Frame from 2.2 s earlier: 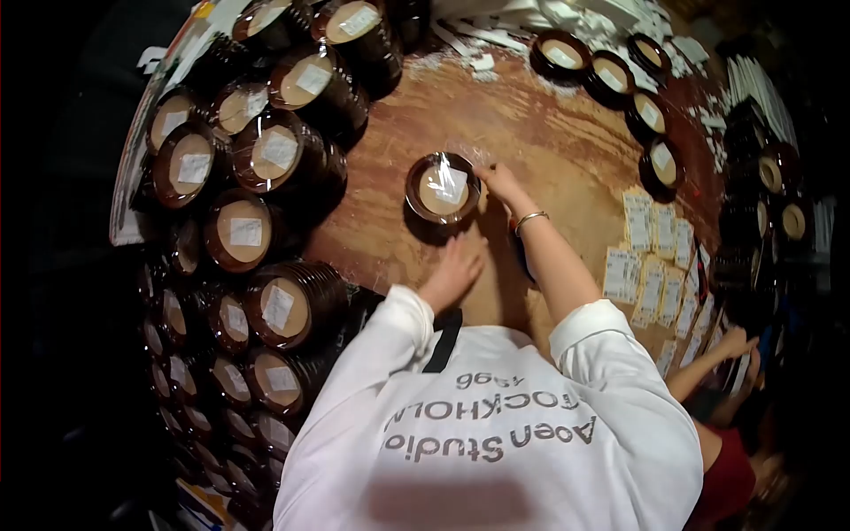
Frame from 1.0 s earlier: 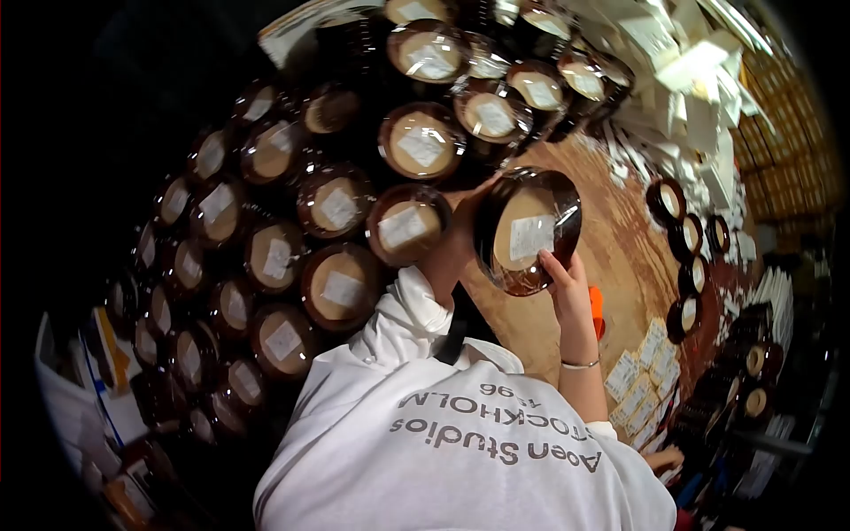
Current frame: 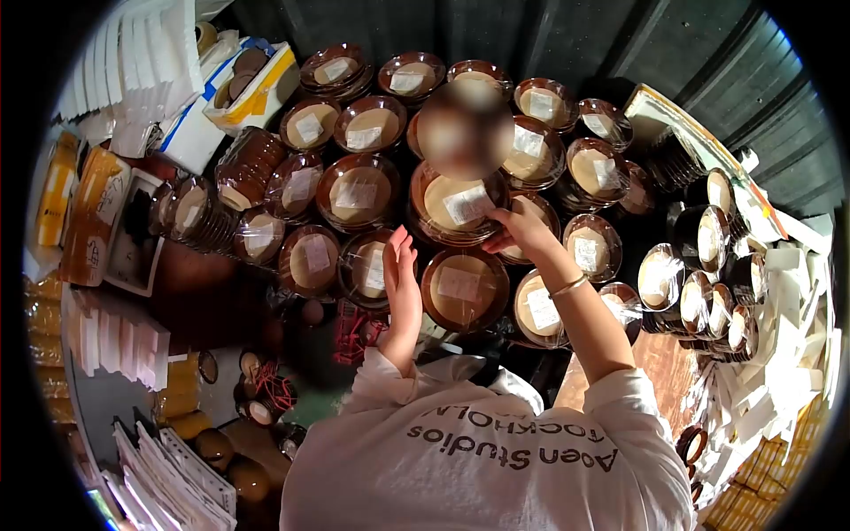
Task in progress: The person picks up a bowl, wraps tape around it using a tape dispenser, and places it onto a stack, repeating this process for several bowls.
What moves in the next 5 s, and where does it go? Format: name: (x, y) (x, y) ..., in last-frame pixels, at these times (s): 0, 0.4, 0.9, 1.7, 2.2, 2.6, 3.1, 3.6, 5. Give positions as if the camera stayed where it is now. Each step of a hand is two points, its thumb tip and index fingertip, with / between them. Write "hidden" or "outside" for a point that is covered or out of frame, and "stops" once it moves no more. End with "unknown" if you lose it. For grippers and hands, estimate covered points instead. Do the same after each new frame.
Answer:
brown glazed bowl bundle with label: (458, 199) (444, 203) (482, 212) hidden hidden hidden hidden hidden hidden
brown glazed bowl bundle with label: (625, 526) (625, 526) (625, 526) (625, 526) (625, 527) (631, 520) (631, 433) (601, 421) (597, 424)
left hand: (401, 248)/(400, 230) (425, 240)/(401, 222) (418, 230)/(390, 215) (665, 450)/(686, 429) (652, 456)/(664, 443) (650, 458)/(661, 446) (641, 408)/(640, 398) (611, 391)/(604, 392) (605, 393)/(605, 399)
right hand: (490, 209)/(484, 211) (474, 213)/(476, 227) (525, 233)/(507, 242) (640, 498)/(641, 479) (624, 522)/(619, 514) (626, 514)/(625, 512) (621, 445)/(618, 438) (595, 435)/(587, 432) (600, 465)/(601, 475)

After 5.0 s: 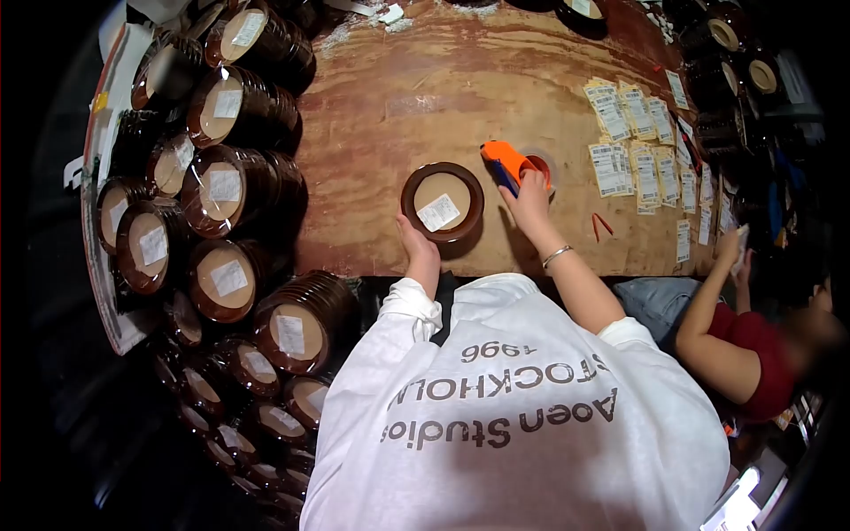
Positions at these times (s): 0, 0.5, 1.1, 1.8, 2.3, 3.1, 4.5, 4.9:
orange and blue tape dispenser: (517, 170) (517, 164) (540, 224) (537, 272) (557, 298) (543, 298) (516, 296) (504, 294)
left hand: (393, 216)/(405, 200) (427, 212)/(402, 198) (530, 269)/(527, 195) (534, 330)/(556, 287) (554, 332)/(576, 278) (551, 330)/(567, 283) (494, 233)/(507, 219) (490, 258)/(496, 233)
right hand: (504, 185)/(522, 174) (502, 185)/(519, 174) (533, 285)/(527, 231) (537, 305)/(531, 275) (554, 346)/(537, 310) (544, 353)/(527, 312) unknown

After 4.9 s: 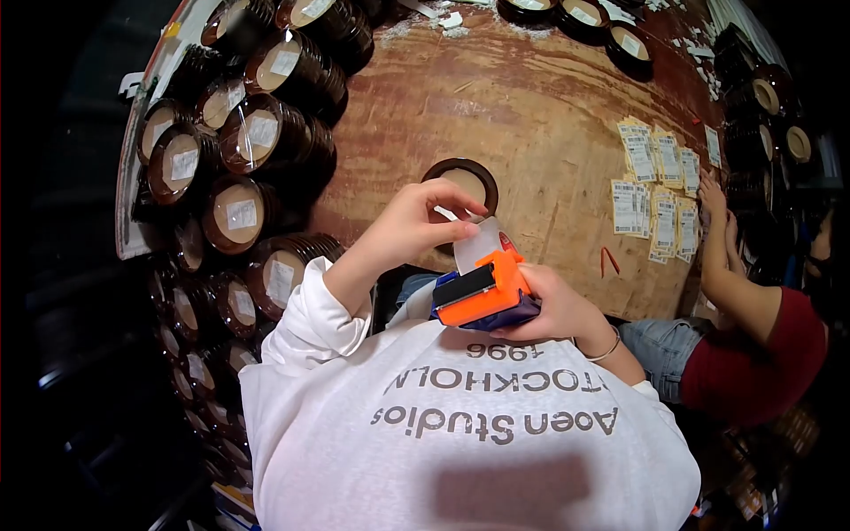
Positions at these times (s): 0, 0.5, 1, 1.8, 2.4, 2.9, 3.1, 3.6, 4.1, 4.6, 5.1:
orange and blue tape dispenser: (483, 281) (483, 273) (520, 280) (488, 158) (506, 160) (524, 183) (527, 180) (537, 182) (545, 198) (529, 222) (549, 236)
left hand: (471, 233)/(482, 213) (464, 220)/(465, 218) (285, 195)/(293, 196) (396, 188)/(395, 192) (421, 193)/(416, 196) (414, 202)/(426, 199) (421, 202)/(416, 201) (461, 220)/(468, 201) (448, 226)/(461, 192) (453, 229)/(468, 206) (481, 240)/(492, 215)
right hand: (499, 334)/(492, 295) (500, 324)/(490, 282) (550, 321)/(534, 277) (482, 165)/(508, 142) (501, 169)/(525, 147) (520, 188)/(542, 177) (523, 183)/(543, 177) (537, 183)/(547, 187) (549, 192)/(551, 206) (510, 219)/(522, 220) (539, 233)/(548, 243)

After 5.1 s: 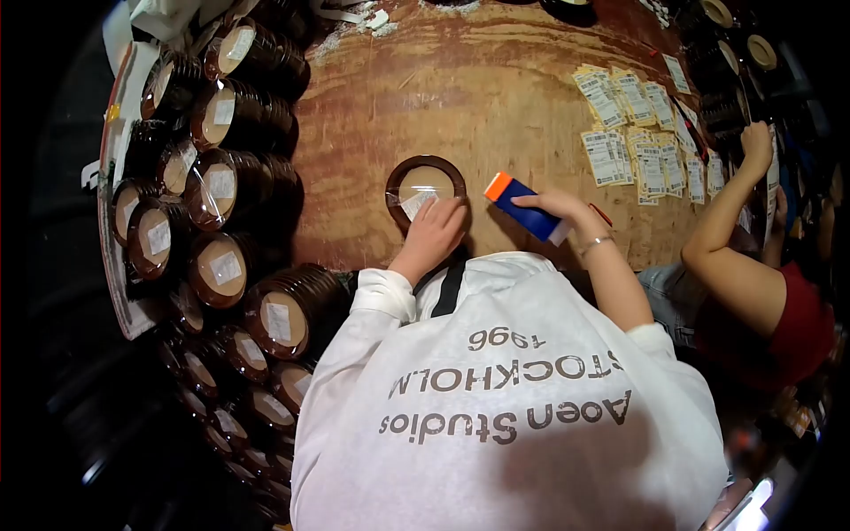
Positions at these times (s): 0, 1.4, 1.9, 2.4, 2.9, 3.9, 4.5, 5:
orange and blue tape dispenser: (527, 208) (505, 176) (453, 196) (390, 191) (473, 162) (454, 156) (488, 153) (501, 153)
left hand: (458, 231)/(462, 203) (421, 122)/(413, 124) (398, 164)/(404, 166) (342, 174)/(349, 177) (342, 188)/(348, 197) (378, 198)/(375, 198) (384, 199)/(397, 194) (440, 208)/(437, 192)
right hand: (516, 208)/(529, 215) (514, 219)/(498, 185) (469, 226)/(462, 203) (405, 210)/(414, 193) (483, 183)/(496, 153) (454, 170)/(476, 142) (490, 160)/(507, 153) (504, 157)/(514, 156)

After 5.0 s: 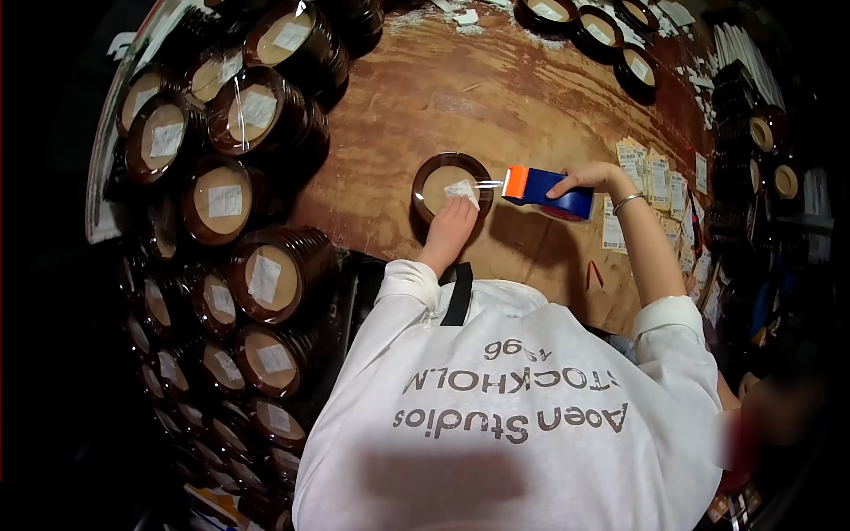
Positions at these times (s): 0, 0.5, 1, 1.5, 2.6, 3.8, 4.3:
brown glazed bowl bundle with label: (452, 191) (441, 156) (428, 124) (451, 118) (443, 137) (461, 157) (454, 161)
orange and blue tape dispenser: (547, 192) (530, 170) (486, 204) (472, 204) (511, 181) (503, 263) (505, 234)
left hand: (469, 220)/(471, 204) (451, 181)/(443, 163) (423, 100)/(406, 101) (445, 91)/(440, 82) (420, 125)/(409, 109) (444, 132)/(407, 114) (452, 140)/(423, 138)
right hand: (552, 198)/(554, 198) (538, 161)/(531, 173) (498, 185)/(489, 200) (486, 185)/(473, 196) (535, 166)/(519, 172) (505, 252)/(502, 277) (498, 216)/(498, 234)

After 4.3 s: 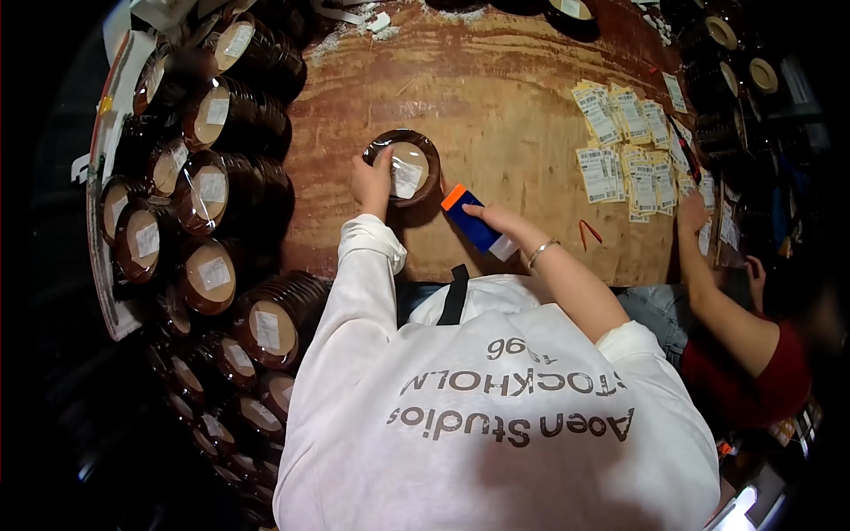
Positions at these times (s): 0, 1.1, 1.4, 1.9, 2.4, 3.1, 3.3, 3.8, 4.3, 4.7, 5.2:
brown glazed bowl bundle with label: (401, 169) (392, 169) (390, 171) (388, 172) (378, 174) (209, 347) (210, 443) (242, 456) (232, 452) (232, 452) hidden
orange and blue tape dispenser: (477, 222) (484, 170) (494, 175) (514, 197) (506, 194) stops
left hand: (393, 150)/(368, 156) (432, 203)/(442, 184) (440, 199)/(448, 179) (434, 212)/(435, 194) (450, 301)/(444, 289) (237, 408)/(200, 411) (240, 443)/(228, 452) (268, 453)/(264, 465) (267, 451)/(249, 463) (272, 380)/(234, 379) (363, 277)/(316, 260)
right hand: (463, 207)/(471, 224) (441, 189)/(448, 180) (481, 177)/(499, 167) (493, 211)/(518, 198) (396, 175)/(398, 185) (225, 317)/(230, 304) (215, 404)/(229, 394) (240, 433)/(246, 405) (241, 425)/(250, 397) (293, 161)/(295, 184) outside/(445, 10)

